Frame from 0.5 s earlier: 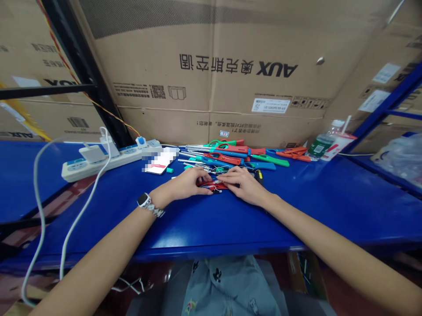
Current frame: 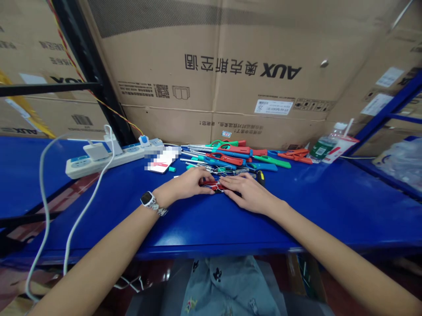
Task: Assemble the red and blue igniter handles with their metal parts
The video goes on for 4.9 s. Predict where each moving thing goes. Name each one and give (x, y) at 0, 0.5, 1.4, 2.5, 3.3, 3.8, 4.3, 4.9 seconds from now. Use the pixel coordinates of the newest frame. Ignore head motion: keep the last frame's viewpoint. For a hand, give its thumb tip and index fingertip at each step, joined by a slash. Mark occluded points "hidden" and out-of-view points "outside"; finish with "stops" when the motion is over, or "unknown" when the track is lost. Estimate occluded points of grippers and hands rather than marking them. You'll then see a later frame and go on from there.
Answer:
left hand: (215, 193)/(215, 184) (208, 191)/(214, 185) (209, 181)/(212, 181) (209, 184)/(214, 186) (214, 186)/(213, 191) (212, 183)/(215, 187) (210, 184)/(212, 187) (208, 183)/(212, 187)
right hand: (224, 192)/(214, 184) (226, 193)/(215, 183) (222, 186)/(217, 186) (225, 189)/(213, 184) (224, 192)/(216, 190) (224, 192)/(217, 190) (224, 190)/(223, 192) (216, 184)/(218, 189)

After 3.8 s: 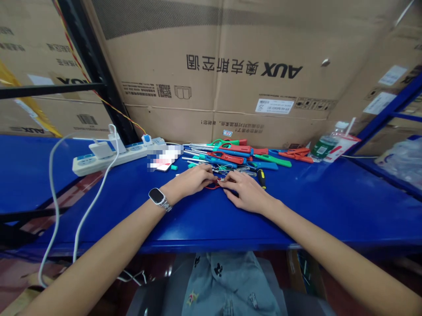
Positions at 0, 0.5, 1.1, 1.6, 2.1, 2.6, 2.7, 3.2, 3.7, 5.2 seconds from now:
metal igniter tube assembly: (216, 180) (215, 180) (213, 181) (214, 182) (215, 181) (215, 181) (216, 181) (202, 183) (214, 181) (216, 180)
left hand: (213, 181)/(216, 185) (211, 182)/(213, 185) (209, 181)/(212, 185) (209, 181)/(209, 186) (206, 179)/(209, 185) (205, 179)/(209, 184) (208, 178)/(209, 184) (203, 178)/(209, 184) (205, 178)/(209, 184) (210, 186)/(215, 186)
right hand: (224, 190)/(218, 188) (224, 188)/(224, 189) (217, 182)/(218, 187) (220, 182)/(220, 186) stops

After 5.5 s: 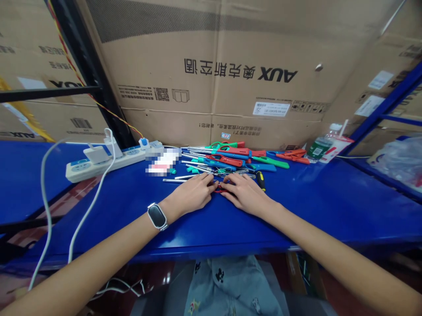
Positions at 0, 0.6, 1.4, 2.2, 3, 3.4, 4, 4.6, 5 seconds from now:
red igniter handle shell: (219, 189) (221, 190) (212, 186) (236, 187) stops
metal igniter tube assembly: (216, 184) (218, 186) (203, 185) (212, 185) stops
left hand: (210, 192)/(216, 187) (209, 192)/(216, 191) (202, 185)/(208, 186) (208, 166)/(212, 169) (218, 164)/(223, 157) (208, 166)/(210, 166) (212, 176)/(216, 176) (212, 176)/(215, 177) (226, 173)/(220, 164)
right hand: (221, 193)/(220, 188) (224, 193)/(221, 189) (212, 188)/(210, 187) (225, 163)/(222, 160) (234, 164)/(232, 164) (230, 163)/(225, 161) (226, 167)/(225, 170) (224, 168)/(222, 170) (224, 163)/(225, 164)

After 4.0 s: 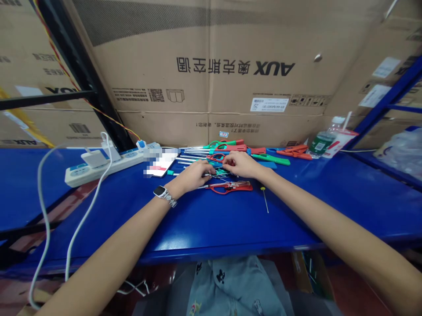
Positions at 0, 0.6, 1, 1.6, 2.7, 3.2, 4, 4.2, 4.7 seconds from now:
green igniter trigger: hidden (220, 167) (221, 163) (227, 164) (212, 163) (211, 164) (222, 177) (220, 186) (222, 187)
left hand: (210, 176)/(215, 176) (210, 176)/(214, 177) (224, 173)/(218, 164) (226, 167)/(229, 162) (214, 168)/(212, 166) (217, 168)/(214, 166) (219, 176)/(222, 177) (216, 184)/(219, 186) (214, 186)/(216, 189)
right hand: (225, 166)/(224, 169) (223, 167)/(221, 169) (221, 163)/(223, 164) (226, 160)/(232, 165) (224, 171)/(224, 173) (225, 171)/(218, 166) (224, 172)/(225, 181) (231, 182)/(231, 182) (229, 183)/(234, 185)

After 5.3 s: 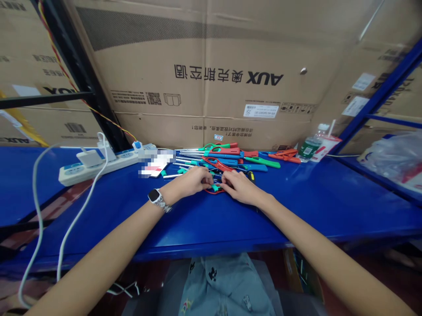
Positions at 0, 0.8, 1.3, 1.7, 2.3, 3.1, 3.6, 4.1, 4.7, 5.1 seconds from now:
left hand: (209, 186)/(211, 188) (207, 191)/(210, 194) (207, 189)/(206, 196) (207, 189)/(207, 195) (207, 189)/(207, 194) (205, 188)/(206, 193) (205, 187)/(203, 193) (205, 182)/(210, 180) (209, 188)/(211, 186) (210, 189)/(212, 190)
right hand: (220, 185)/(225, 187) (217, 188)/(218, 188) (215, 184)/(214, 184) (215, 184)/(211, 184) (214, 185)/(212, 186) (215, 189)/(210, 187) (213, 188)/(213, 189) (216, 190)/(209, 183) (215, 190)/(212, 188) (218, 195)/(214, 192)

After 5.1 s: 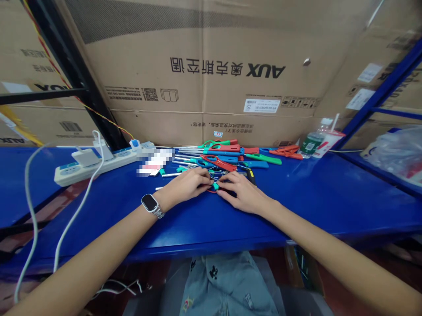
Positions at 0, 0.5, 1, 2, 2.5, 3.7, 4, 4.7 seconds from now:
red igniter handle shell: (220, 189) (221, 187) (221, 187) (221, 187) (214, 191) (217, 196) (215, 192) (191, 184)
metal igniter tube assembly: (201, 187) (206, 185) (206, 185) (206, 185) hidden hidden hidden (184, 139)
green igniter trigger: (216, 186) (214, 186) (214, 186) (214, 186) (213, 187) (214, 190) (213, 188) (192, 171)
red igniter handle cover: (224, 165) (219, 163) (219, 160) (222, 184) (219, 186) (221, 191) (220, 188) (198, 182)
left hand: (209, 187)/(212, 189) (200, 180)/(212, 177) (203, 189)/(218, 184) (192, 177)/(199, 175) (197, 185)/(205, 180) (217, 199)/(217, 191) (216, 196)/(218, 181) (198, 147)/(201, 159)
right hand: (218, 193)/(213, 190) (221, 161)/(219, 158) (219, 162)/(223, 163) (221, 192)/(216, 182) (218, 195)/(215, 184) (218, 201)/(218, 188) (218, 196)/(225, 196) (190, 185)/(201, 193)

